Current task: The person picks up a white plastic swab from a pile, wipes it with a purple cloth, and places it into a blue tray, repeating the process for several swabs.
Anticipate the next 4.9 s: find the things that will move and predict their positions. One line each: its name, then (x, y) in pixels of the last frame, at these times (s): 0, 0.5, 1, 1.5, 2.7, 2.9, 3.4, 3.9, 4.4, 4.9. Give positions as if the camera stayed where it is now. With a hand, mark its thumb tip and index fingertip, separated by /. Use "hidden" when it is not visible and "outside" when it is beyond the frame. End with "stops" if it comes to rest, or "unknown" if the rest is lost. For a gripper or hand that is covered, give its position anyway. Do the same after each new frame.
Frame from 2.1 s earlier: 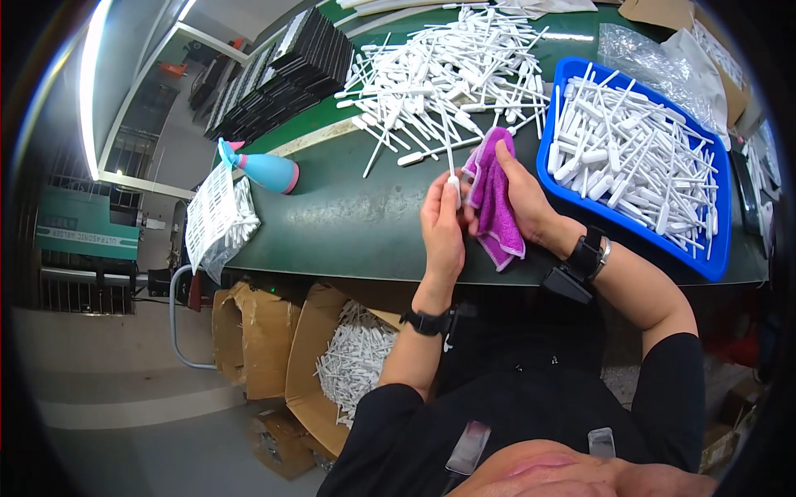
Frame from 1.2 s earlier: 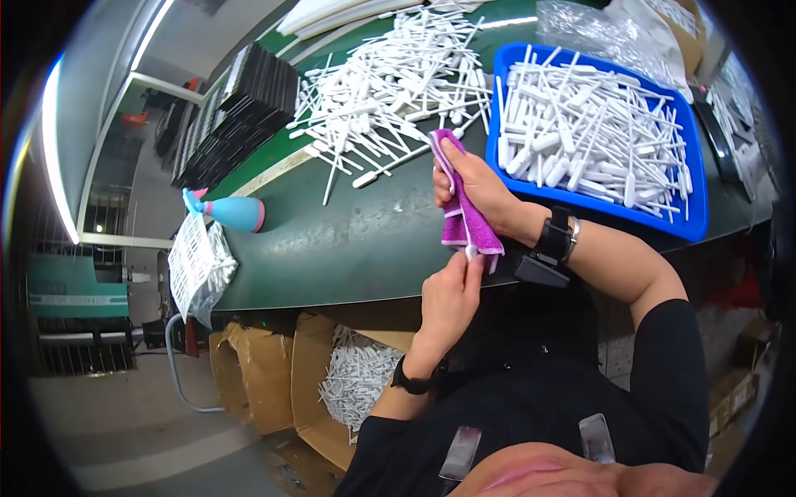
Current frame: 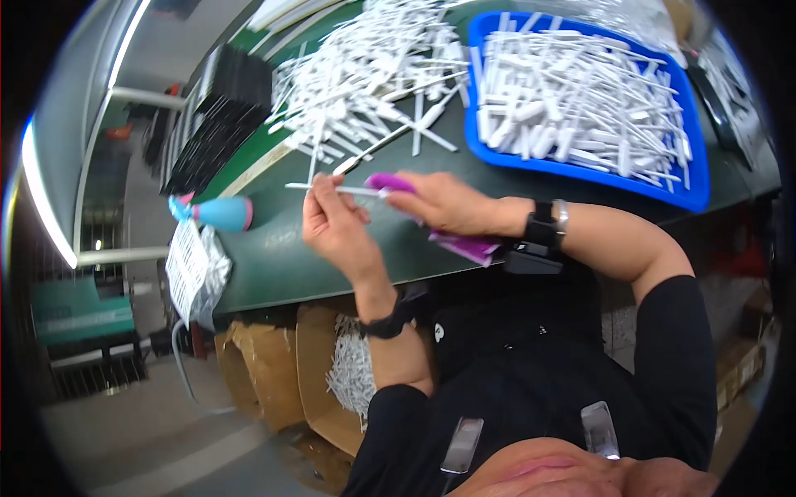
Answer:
purple cloth: (435, 224) (424, 223) (446, 230) (451, 231) (438, 206) (439, 204) (431, 189) (454, 195) (445, 194) (441, 215)
white plastic swab: (342, 189) (368, 189) (492, 134) hidden hidden hidden hidden hidden hidden hidden
white plastic swab: (313, 155) (313, 155) (313, 155) (313, 155) (362, 174) (359, 179) (366, 176) (444, 219) (419, 186) (366, 167)
left hand: (319, 180)/(341, 176) (349, 182)/(365, 175) (516, 131)/(503, 126) (464, 100)/(461, 86) (365, 188)/(380, 175) (367, 189)/(380, 179) (373, 191)/(391, 184) (450, 229)/(462, 244) (440, 203)/(432, 204) (347, 179)/(367, 194)
right hand: (391, 198)/(394, 195) (388, 206)/(389, 203) (386, 200)/(379, 191) (385, 195)/(397, 202) (394, 158)/(402, 185) (396, 158)/(402, 184) (419, 125)/(400, 157) (425, 122)/(429, 150) (412, 137)/(413, 168) (395, 167)/(404, 201)

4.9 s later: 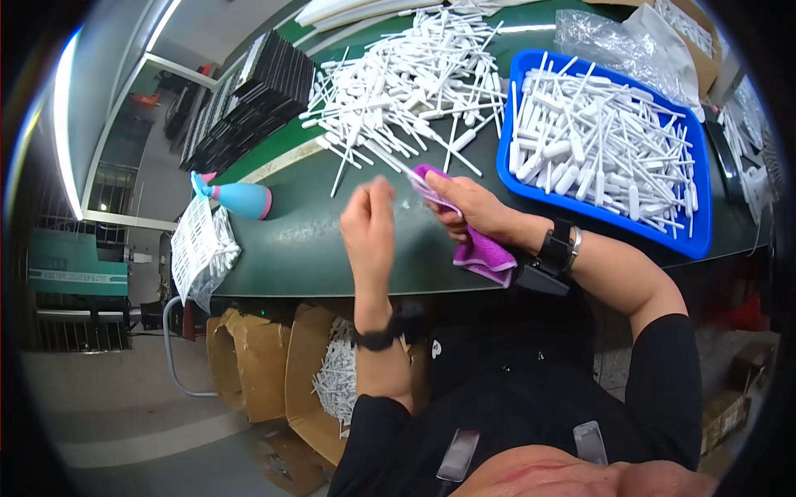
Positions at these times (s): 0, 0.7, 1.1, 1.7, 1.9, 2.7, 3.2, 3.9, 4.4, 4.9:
purple cloth: (468, 232) (460, 242) (465, 236) (447, 254) (432, 189) (468, 219) (470, 215) (459, 208) (478, 206) (452, 205)
white plastic swab: (408, 174) (368, 177) (369, 181) (640, 167) hidden hidden hidden hidden hidden hidden
white plastic swab: (342, 166) (342, 166) (342, 166) hidden hidden (346, 149) (441, 162) (403, 180) (473, 218) (446, 210)
left hand: (386, 182)/(401, 200) (383, 181)/(401, 186) (405, 191)/(410, 178) (647, 150)/(635, 161) (601, 132)/(594, 136) (347, 148)/(348, 142) (418, 197)/(425, 184) (403, 204)/(420, 199) (471, 231)/(480, 245) (458, 224)/(443, 222)
right hand: (433, 179)/(435, 213) (418, 213)/(417, 213) (425, 202)/(429, 209) (426, 217)/(418, 217) (428, 212)/(422, 204) (438, 162)/(435, 193) (446, 155)/(434, 181) (456, 144)/(424, 171) (471, 140)/(451, 168) (436, 167)/(439, 195)

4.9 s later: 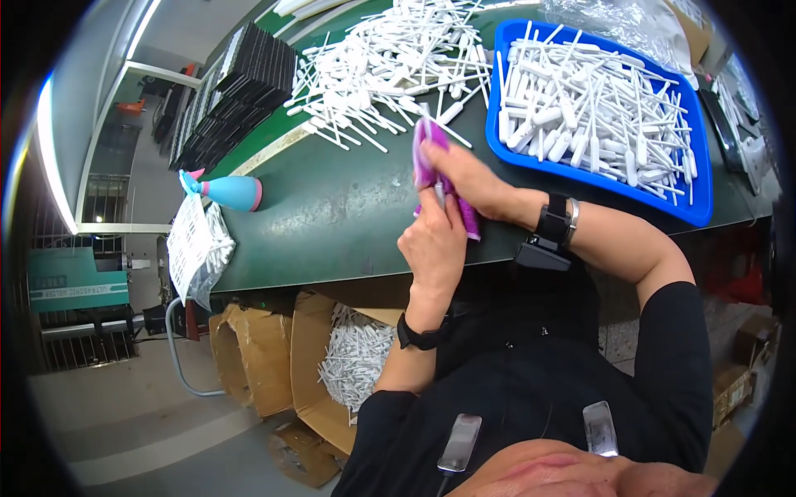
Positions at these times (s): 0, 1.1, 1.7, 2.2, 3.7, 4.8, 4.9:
purple cloth: (443, 178) (463, 218) (444, 193) (427, 149) hidden (458, 189) (463, 187)
white plastic swab: (438, 184) (369, 172) (380, 119) (651, 157) hidden hidden hidden
white plastic swab: hidden hidden hidden hidden (382, 147) (421, 159) (424, 158)
left hand: (451, 197)/(436, 197) (389, 170)/(398, 174) (389, 124)/(392, 139) (656, 141)/(635, 150) (392, 159)/(404, 151) (427, 168)/(432, 158) (426, 172)/(431, 162)
right hand: (424, 140)/(429, 169) (417, 167)/(421, 195) (413, 148)/(405, 155) (426, 178)/(421, 167) (436, 124)/(434, 161) (424, 143)/(420, 157) (423, 143)/(418, 156)

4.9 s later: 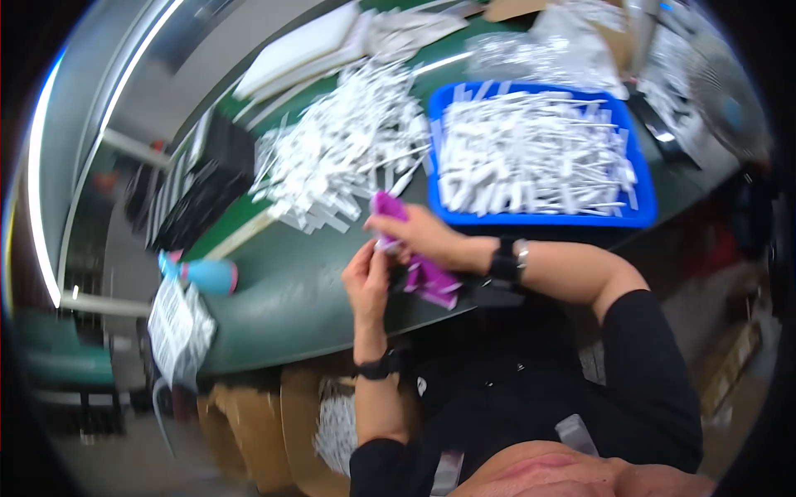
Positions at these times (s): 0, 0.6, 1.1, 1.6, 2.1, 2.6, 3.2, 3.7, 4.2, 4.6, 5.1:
purple cloth: (418, 255) (526, 66) (484, 157) (599, 40) (605, 35) (625, 9) (449, 300) (432, 289) (433, 296) stops
white plastic swab: (379, 234) outside (458, 100) (568, 1) outside hidden hidden hidden hidden hidden hidden
pile of white plastic swabs: (342, 143) (342, 143) (342, 143) (342, 143) (342, 143) (342, 143) (342, 143) (345, 136) (371, 144) (373, 138) (370, 150)
left hand: (383, 246)/(387, 236) (400, 248)/(404, 236) (407, 253)/(412, 246) (406, 253)/(412, 249) (399, 258)/(406, 253) (410, 254)/(413, 249) (306, 217)/(291, 207) (334, 192)/(317, 185) (285, 124)/(268, 133) (292, 119)/(276, 126) (287, 135)/(268, 151)
right hand: (376, 221)/(374, 233) (512, 7)/(504, 25) (465, 94)/(452, 105) (583, 32)/(586, 23) (586, 16)/(593, 7) outside (414, 241)/(414, 275) (405, 252)/(403, 280) (415, 274)/(412, 297) (417, 276)/(411, 297) (412, 278)/(409, 304)

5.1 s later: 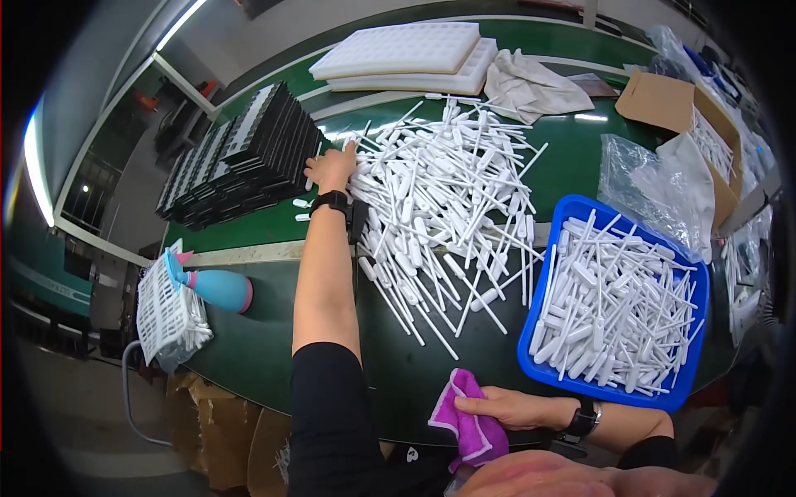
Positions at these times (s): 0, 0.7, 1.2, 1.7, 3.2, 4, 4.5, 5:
purple cloth: (468, 420) (456, 422) (448, 407) (467, 408) (480, 413) (495, 405) stops
pile of white plastic swabs: (438, 196) (426, 192) (422, 201) (413, 200) (439, 198) stops
left hand: (354, 147)/(326, 154) (386, 155)/(374, 147) (409, 152)/(388, 158) (508, 115)/(497, 97) (478, 370)/(491, 347) (489, 362)/(496, 348) (485, 373)/(492, 360) (486, 372)/(492, 358)
right hand: (458, 398)/(442, 414) (441, 400)/(428, 420) (440, 400)/(420, 411) (463, 405)/(433, 408) (474, 346)/(446, 367) (715, 181)/(720, 170) (710, 193)/(714, 180) (709, 190)/(713, 185)

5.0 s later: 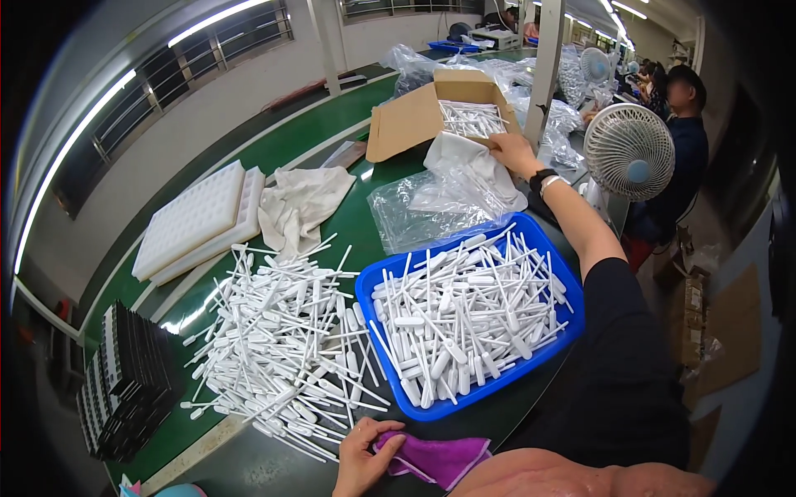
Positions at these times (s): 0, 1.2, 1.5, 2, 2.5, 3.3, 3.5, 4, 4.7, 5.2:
purple cloth: (433, 457) (428, 444) (433, 467) (430, 465) (430, 465) (420, 446) (418, 444) (418, 446) (435, 449) (388, 435)
left hand: (405, 438)/(401, 426) (397, 438)/(398, 428) (391, 473)/(399, 455) (398, 474)/(405, 454) (398, 474)/(406, 456) (400, 441)/(398, 441) (398, 437)/(392, 442) (400, 440)/(394, 442) (405, 430)/(403, 422) (353, 424)/(337, 400)
right hand: (494, 151)/(496, 144) (477, 137)/(488, 130) (479, 137)/(486, 129) (482, 121)/(487, 113) (487, 112)/(492, 100) (481, 117)/(484, 89) unknown

